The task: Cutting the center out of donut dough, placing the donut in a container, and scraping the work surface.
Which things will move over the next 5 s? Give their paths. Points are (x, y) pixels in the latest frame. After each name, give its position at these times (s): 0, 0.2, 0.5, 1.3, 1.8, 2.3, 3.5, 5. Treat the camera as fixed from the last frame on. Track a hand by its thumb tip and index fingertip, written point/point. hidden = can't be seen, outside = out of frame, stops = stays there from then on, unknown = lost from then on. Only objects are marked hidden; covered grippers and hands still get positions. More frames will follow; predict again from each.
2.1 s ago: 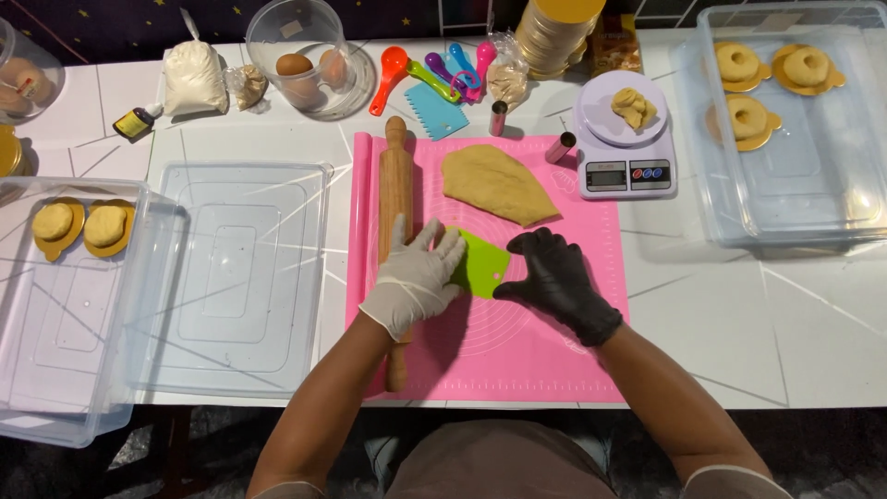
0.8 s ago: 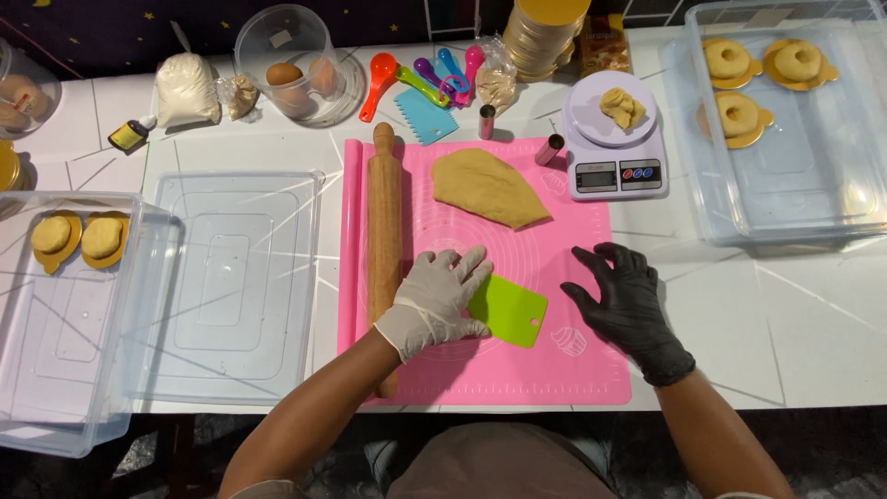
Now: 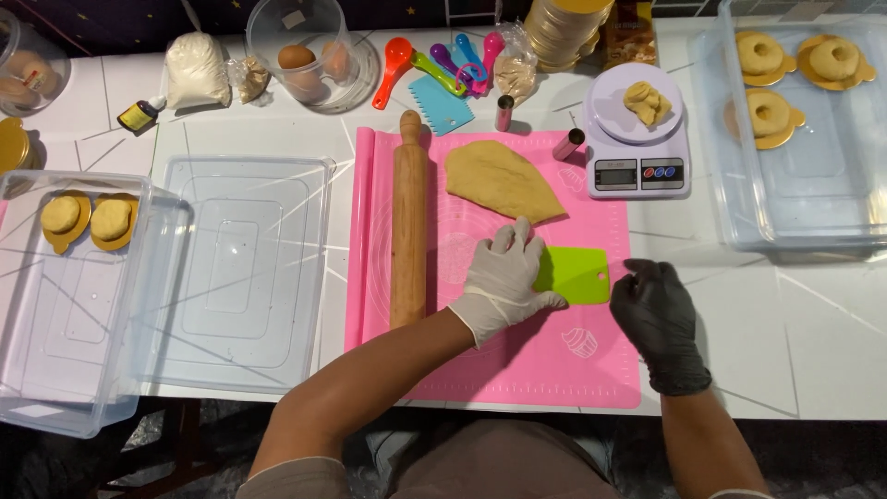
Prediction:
green plastic dough scraper: (572, 274) (580, 275) (604, 276) (581, 226) (541, 213) (530, 217) (519, 210) (509, 195)
small cut piece of dough: hidden hidden hidden hidden hidden hidden (538, 229) (617, 118)
left hand: (556, 305)/(535, 244) (571, 301)/(548, 239) (591, 299)/(575, 246) (466, 228)/(491, 191) (483, 220)/(498, 188) (475, 226)/(510, 193) (489, 223)/(502, 198) (467, 208)/(469, 184)
right hand: (625, 283)/(626, 271) (642, 272)/(635, 256) (630, 269)/(626, 256) (606, 229)/(602, 219) (559, 202)/(559, 203) (567, 203)/(553, 212) (544, 203)/(530, 193) (618, 124)/(630, 115)

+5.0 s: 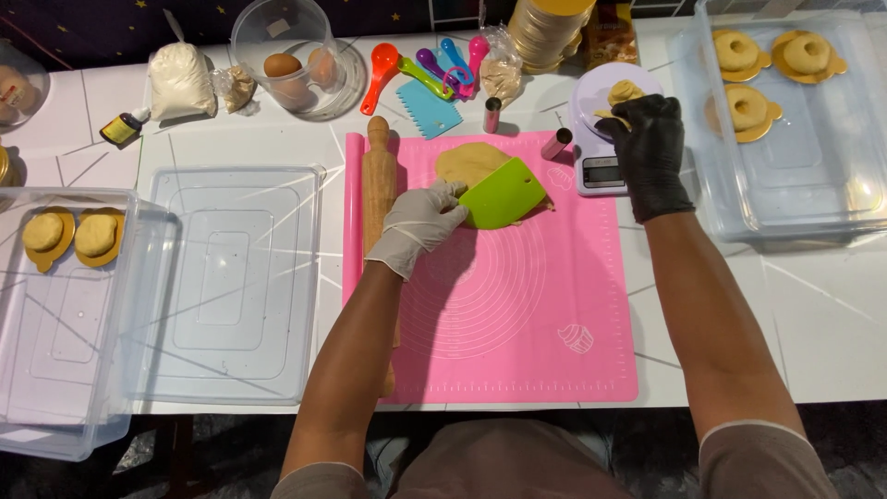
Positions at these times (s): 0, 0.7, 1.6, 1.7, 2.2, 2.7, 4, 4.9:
green plastic dough scraper: (502, 194) (502, 196) (500, 195) (500, 195) (507, 195) (514, 206) (562, 233) (508, 207)
small cut piece of dough: (604, 115) (617, 126) (617, 126) (617, 126) (612, 124) (557, 247) (515, 251) (520, 254)
left hand: (462, 208)/(462, 185) (468, 212)/(463, 194) (467, 212)/(461, 192) (468, 212)/(461, 193) (472, 209)/(466, 196) (480, 207)/(478, 188) (516, 267)/(507, 257) (496, 251)/(503, 245)
right hand: (606, 121)/(617, 112) (538, 270)/(548, 267) (533, 270)/(542, 268) (549, 251)/(553, 244) (617, 132)/(625, 122) (560, 247)/(566, 211) (570, 245)/(584, 212) (524, 267)/(522, 252)

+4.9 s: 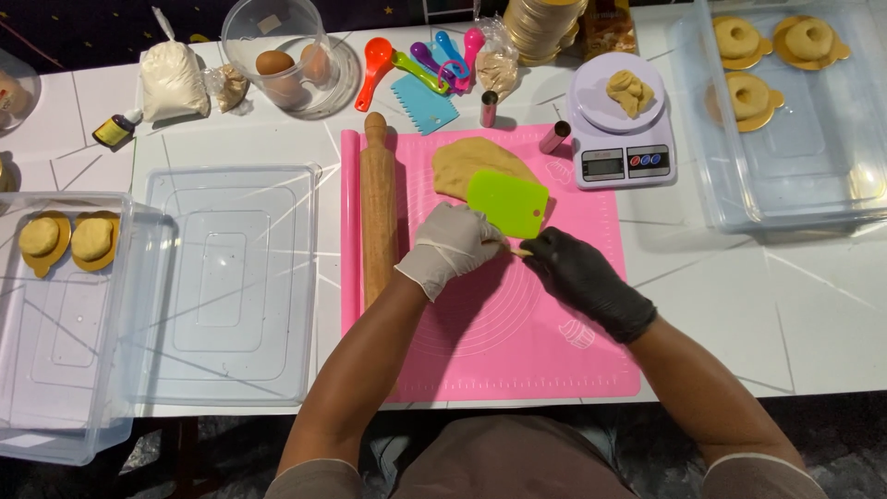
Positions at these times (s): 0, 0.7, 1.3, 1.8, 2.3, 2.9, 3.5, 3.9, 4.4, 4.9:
green plastic dough scraper: (507, 204) (507, 204) (507, 204) (507, 204) (507, 204) (505, 203) (539, 236) (530, 227) (553, 225) (505, 185)
small cut piece of dough: (520, 251) (604, 109) (613, 111) (613, 111) (611, 112) (531, 250) (508, 251) (513, 249) (543, 261) (555, 253)
left hand: (495, 248)/(502, 241) (488, 237)/(489, 228) (481, 240)/(485, 229) (483, 242)/(484, 231) (483, 240)/(487, 229) (494, 249)/(499, 235) (513, 268)/(515, 255) (519, 261)/(517, 247) (498, 257)/(489, 253) (488, 249)/(486, 247)
right hand: (524, 264)/(521, 249) (619, 128)/(612, 108) (518, 269)/(521, 265) (559, 212)/(566, 213) (622, 119)/(622, 111) (519, 212)/(539, 179) (552, 255)/(560, 248) (542, 240)/(545, 233) (561, 240)/(563, 220) (547, 256)/(542, 232)

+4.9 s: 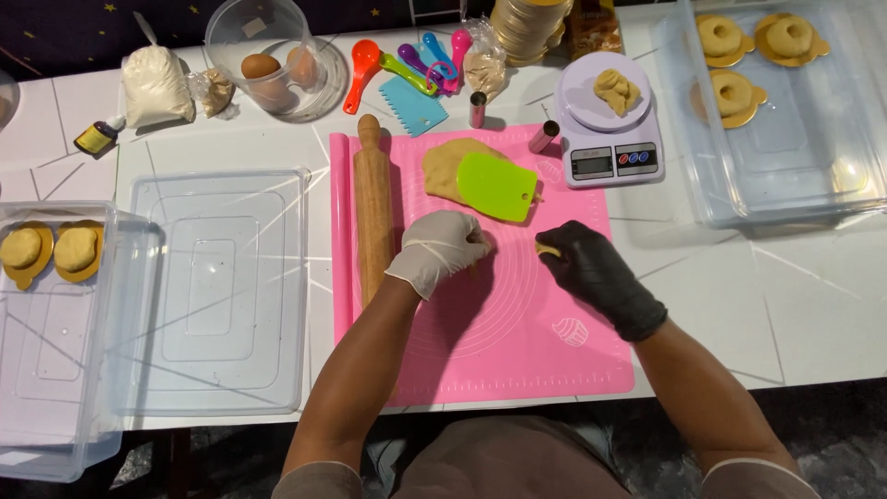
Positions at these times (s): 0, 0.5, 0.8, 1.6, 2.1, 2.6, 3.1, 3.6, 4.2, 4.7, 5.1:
green plastic dough scraper: (496, 187) (496, 187) (496, 187) (496, 187) (496, 187) (497, 186) (522, 204) (531, 240) (516, 240) (542, 246) (540, 244)
small cut piece of dough: (547, 251) (595, 110) (595, 110) (595, 110) (592, 109) (501, 263) (515, 283) (497, 248) (497, 247) (494, 238) (510, 233)
left hand: (482, 248)/(479, 247) (482, 251)/(480, 243) (482, 254)/(481, 249) (476, 270)/(492, 236) (482, 268)/(493, 242) (492, 249)/(495, 231) (506, 293)/(514, 273) (507, 263)/(498, 250) (498, 265)/(490, 248) (500, 239)/(499, 228) (518, 235)/(515, 213)
right hand: (540, 255)/(534, 231) (596, 145)/(592, 141) (522, 261)/(520, 258) (521, 256)/(521, 253) (591, 110)/(605, 109) (523, 208)/(528, 187) (532, 217)/(541, 211) (554, 260)/(548, 229) (543, 261)/(533, 238) (565, 254)/(559, 220) (531, 256)/(535, 217)

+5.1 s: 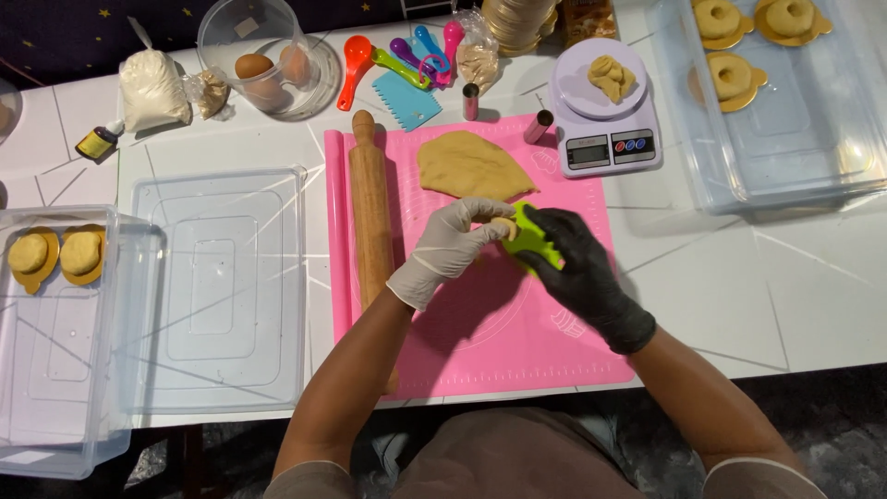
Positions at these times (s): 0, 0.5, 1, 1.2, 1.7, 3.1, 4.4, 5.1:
green plastic dough scraper: (534, 237) (535, 239) (535, 239) (535, 239) (535, 239) (535, 239) (548, 231) (511, 217)
small cut piece of dough: (504, 227) (514, 234) (588, 128) (600, 86) (602, 90) (600, 93) (499, 241) (498, 236)
left hand: (512, 229)/(509, 207) (513, 248)/(509, 220) (489, 247)/(492, 238) (489, 243)/(494, 246) (484, 248)/(488, 235) (486, 246)/(492, 243) (498, 247)/(496, 241) (503, 250)/(492, 248)
right hand: (526, 249)/(528, 210) (513, 239)/(515, 219) (580, 138)/(594, 122) (599, 93)/(612, 78) (561, 240)/(562, 237) (609, 104)/(617, 97) (544, 239)/(552, 218) (519, 226)/(517, 212)

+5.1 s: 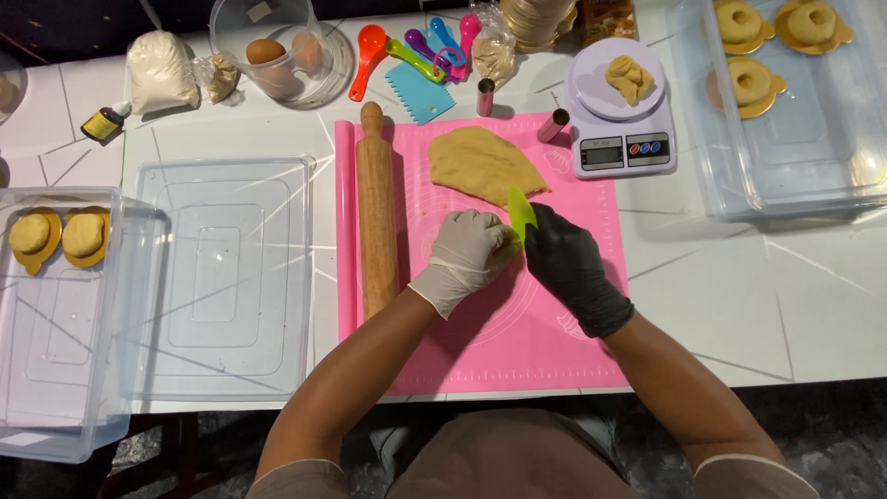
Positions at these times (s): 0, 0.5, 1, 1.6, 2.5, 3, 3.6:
green plastic dough scraper: (521, 218) (534, 235) stops
small cut piece of dough: (507, 236) (502, 222) (516, 224) (527, 214) (611, 105) stops
left hand: (511, 250)/(500, 248) (507, 227)/(505, 212) (507, 241)/(503, 209) (511, 239)/(505, 234) (490, 246)/(495, 237) (477, 246)/(484, 234) (468, 242)/(487, 229)
right hand: (529, 227)/(527, 213) (529, 239)/(545, 186) (522, 227)/(524, 211) (532, 218)/(534, 209) (570, 223)/(572, 217) (557, 250)/(556, 240) (559, 237)/(561, 231)

